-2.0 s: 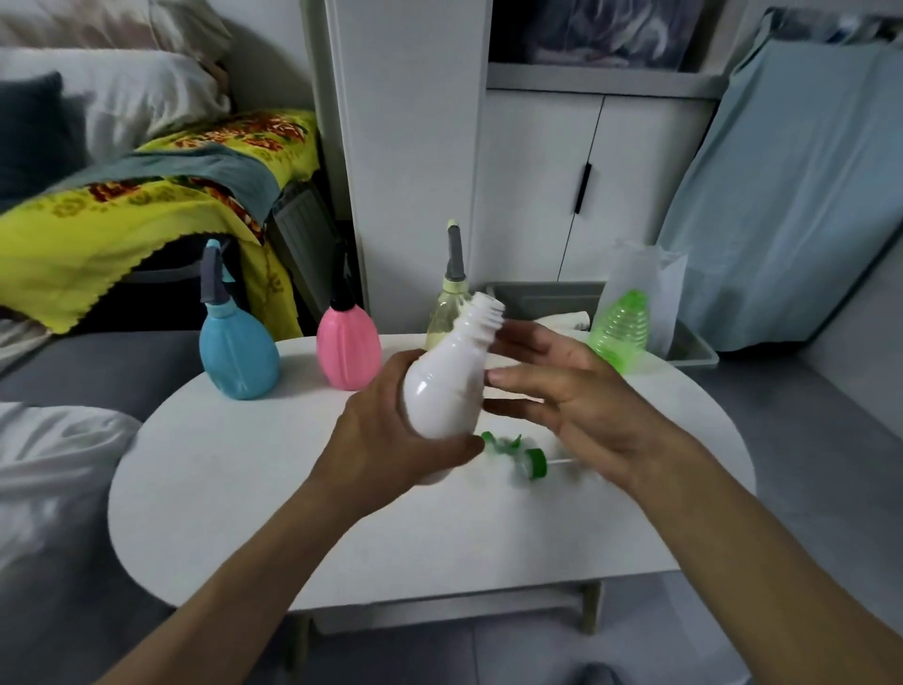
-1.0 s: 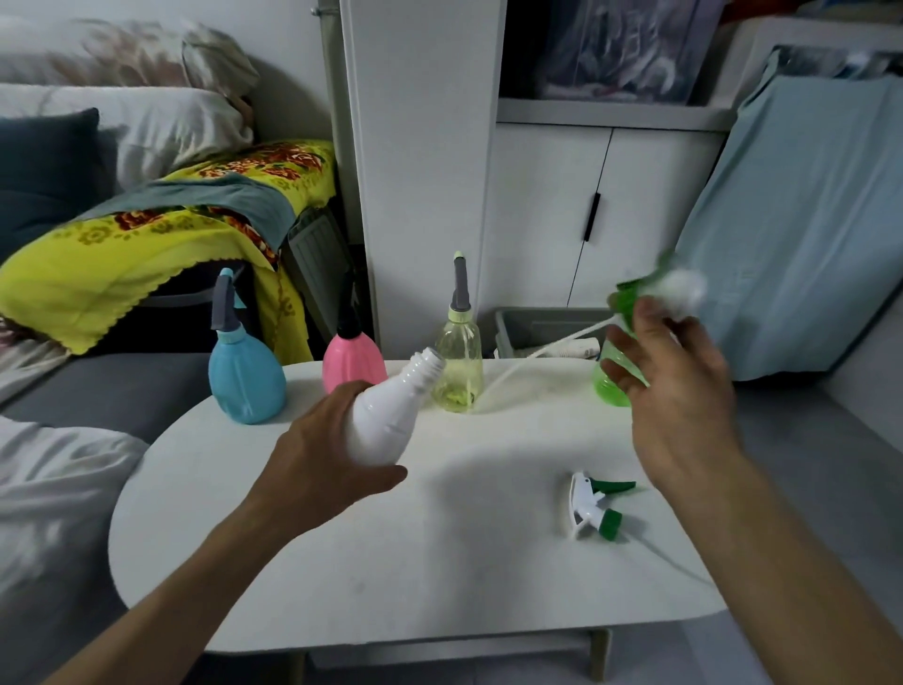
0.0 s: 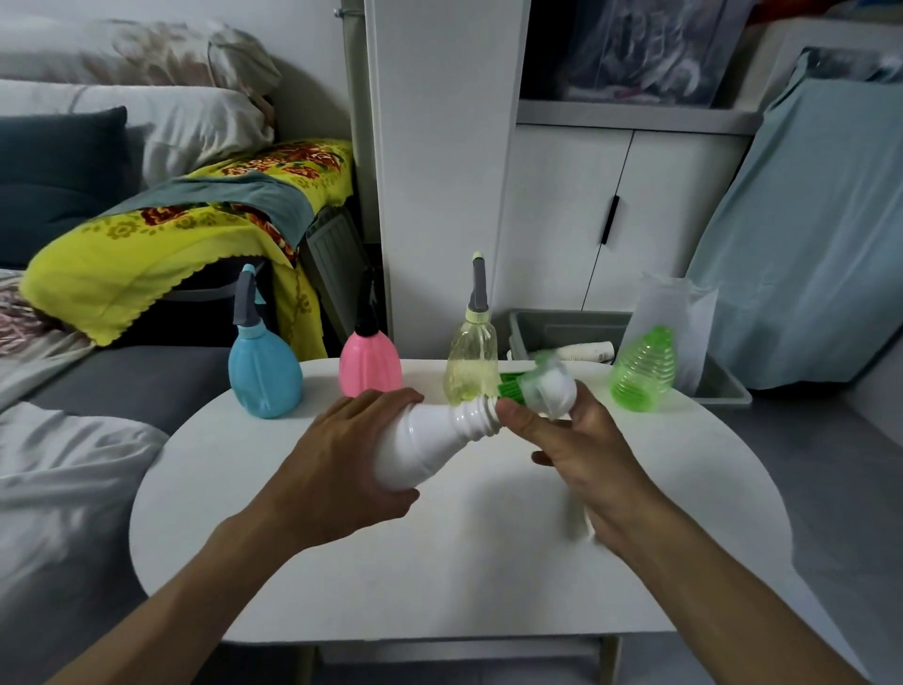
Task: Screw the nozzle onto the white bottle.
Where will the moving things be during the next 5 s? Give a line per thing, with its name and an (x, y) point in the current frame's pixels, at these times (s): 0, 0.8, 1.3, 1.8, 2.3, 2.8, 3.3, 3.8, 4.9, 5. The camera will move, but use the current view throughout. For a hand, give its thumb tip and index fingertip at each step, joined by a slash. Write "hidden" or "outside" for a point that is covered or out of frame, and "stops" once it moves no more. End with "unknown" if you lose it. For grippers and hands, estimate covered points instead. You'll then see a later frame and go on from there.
white plastic bottle: (420, 442) (391, 466) (394, 459) (398, 459) (395, 458) (420, 481) (500, 462) (526, 526) (547, 512) (551, 512)
clear and green spray nozzle: (540, 388) (515, 442) (509, 445) (515, 444) (509, 441) (514, 307) (578, 308) (628, 347) (657, 335) (664, 335)
left hand: (417, 506)/(419, 404) (386, 522)/(412, 424) (387, 508)/(410, 415) (391, 508)/(414, 413) (391, 510)/(414, 415) (437, 510)/(474, 439) (544, 526)/(509, 429) (544, 562)/(553, 490) (570, 562)/(548, 480) (573, 562)/(549, 467)
right hand: (497, 405)/(526, 361) (483, 463)/(495, 417) (480, 456)/(497, 391) (489, 452)/(501, 397) (490, 455)/(502, 398) (581, 344)/(506, 353) (555, 349)/(529, 349) (559, 377)/(593, 398) stops

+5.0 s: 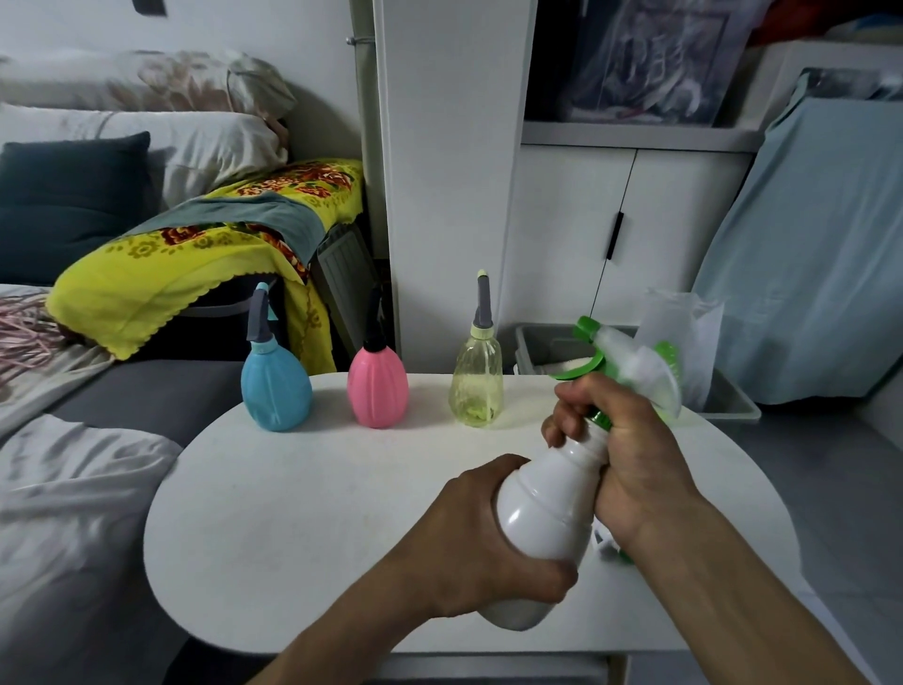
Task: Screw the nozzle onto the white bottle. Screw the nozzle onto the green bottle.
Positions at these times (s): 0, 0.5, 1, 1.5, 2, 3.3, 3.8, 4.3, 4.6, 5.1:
white plastic bottle: (545, 525) (501, 461) (589, 382) (561, 384) stops
clear and green spray nozzle: (625, 367) (526, 320) (633, 287) (580, 309) stops
green ribbed bottle: (666, 370) (666, 370) (666, 370) (666, 370) (666, 370) (467, 456) (440, 459) (431, 460) (446, 482) (464, 480)
white and green spray nozzle: (608, 544) (608, 544) (608, 544) (608, 544) (608, 544) hidden (601, 519) (640, 395) (700, 340) (585, 384)
left hand: (573, 577)/(550, 482) (536, 500)/(496, 415) (452, 501)/(451, 455) (451, 512)/(448, 471) (451, 515)/(454, 469) (503, 527)/(484, 392) (491, 518)/(445, 390) (448, 529)/(430, 421) (456, 547)/(448, 439) (474, 548)/(466, 436)
right hand: (555, 389)/(586, 410) (477, 430)/(486, 392) (589, 344)/(605, 339) (552, 368)/(573, 360) (628, 397)/(642, 402) (474, 488)/(478, 415) (603, 533)/(614, 509) (624, 407)/(645, 376) (694, 362)/(714, 324) (575, 421)/(612, 355)

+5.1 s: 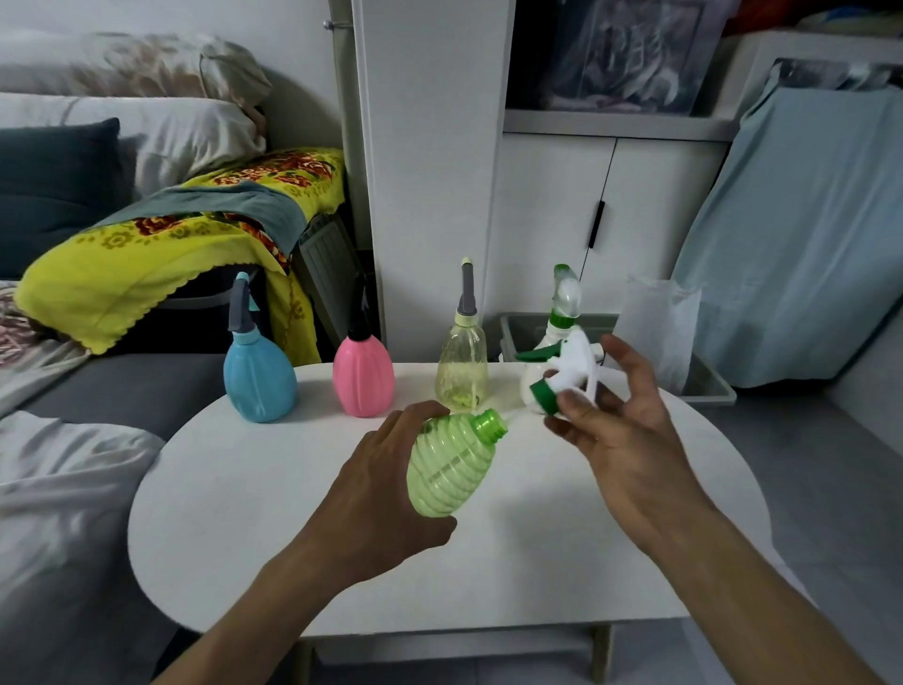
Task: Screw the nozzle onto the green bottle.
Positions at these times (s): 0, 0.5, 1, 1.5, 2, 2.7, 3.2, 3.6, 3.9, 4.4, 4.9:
green ribbed bottle: (450, 462) (426, 471) (415, 473) (423, 473) (426, 478) (433, 472) (435, 475) (434, 473) (436, 469) (481, 514) (491, 487)
white and green spray nozzle: (567, 367) (517, 429) (509, 455) (522, 454) (526, 464) (531, 473) (531, 479) (532, 475) (532, 465) (564, 346) (558, 321)
left hand: (460, 527)/(451, 420) (416, 526)/(437, 420) (405, 532)/(432, 422) (412, 533)/(442, 417) (413, 533)/(448, 420) (412, 526)/(453, 416) (411, 529)/(452, 421) (414, 529)/(454, 421) (432, 530)/(453, 416) (473, 496)/(519, 485) (483, 468)/(500, 429)
right hand: (557, 401)/(592, 337) (506, 464)/(506, 417) (478, 481)/(467, 440) (483, 482)/(484, 445) (481, 482)/(485, 424) (481, 475)/(485, 412) (481, 468)/(485, 411) (477, 487)/(484, 419) (480, 467)/(494, 432) (558, 384)/(491, 365) (548, 364)/(525, 363)

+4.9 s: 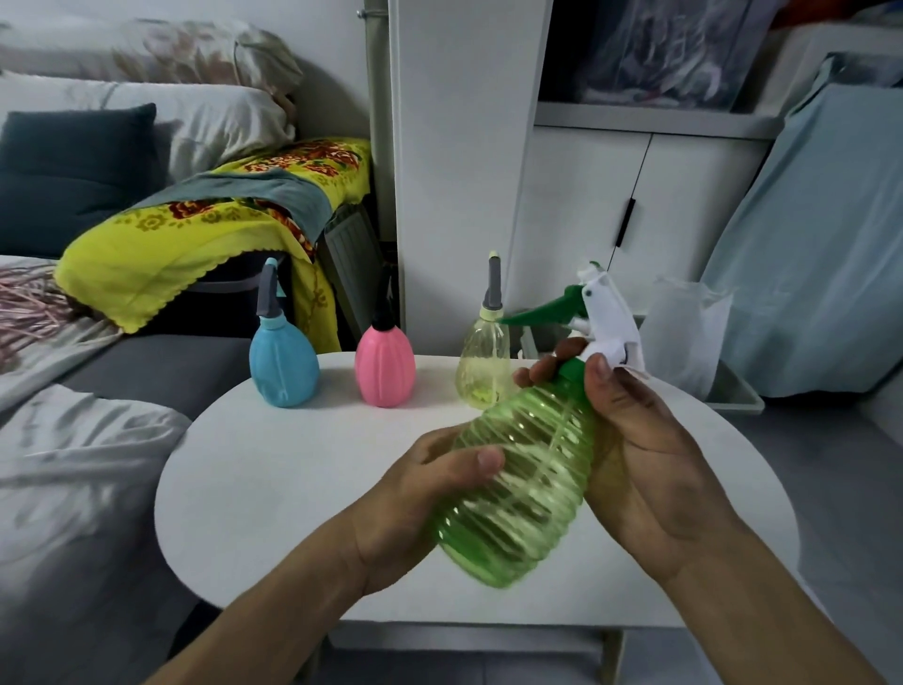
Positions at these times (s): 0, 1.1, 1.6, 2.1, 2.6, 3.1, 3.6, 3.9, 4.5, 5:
green ribbed bottle: (519, 483) (573, 516) (568, 503) (521, 421) (697, 346) (667, 373) (649, 379) stops
white and green spray nozzle: (595, 318) (671, 365) (662, 356) (576, 287) (782, 253) (688, 307) (674, 318) stops
left hand: (514, 463)/(529, 425) (590, 561)/(568, 471) (571, 537)/(573, 487) (522, 453)/(514, 397) (493, 405)/(496, 393) (481, 422)/(488, 411) (422, 387)/(380, 340) (420, 355)/(346, 304) (416, 363)/(365, 320) (318, 334)/(283, 320)
right hand: (584, 361)/(560, 359) (593, 383)/(630, 433) (608, 368)/(637, 416) (532, 434)/(523, 380) (678, 341)/(721, 322) (638, 370)/(675, 355) (683, 383)/(729, 375) (589, 359)/(655, 340) (543, 384)/(607, 351) (478, 370)/(529, 339)

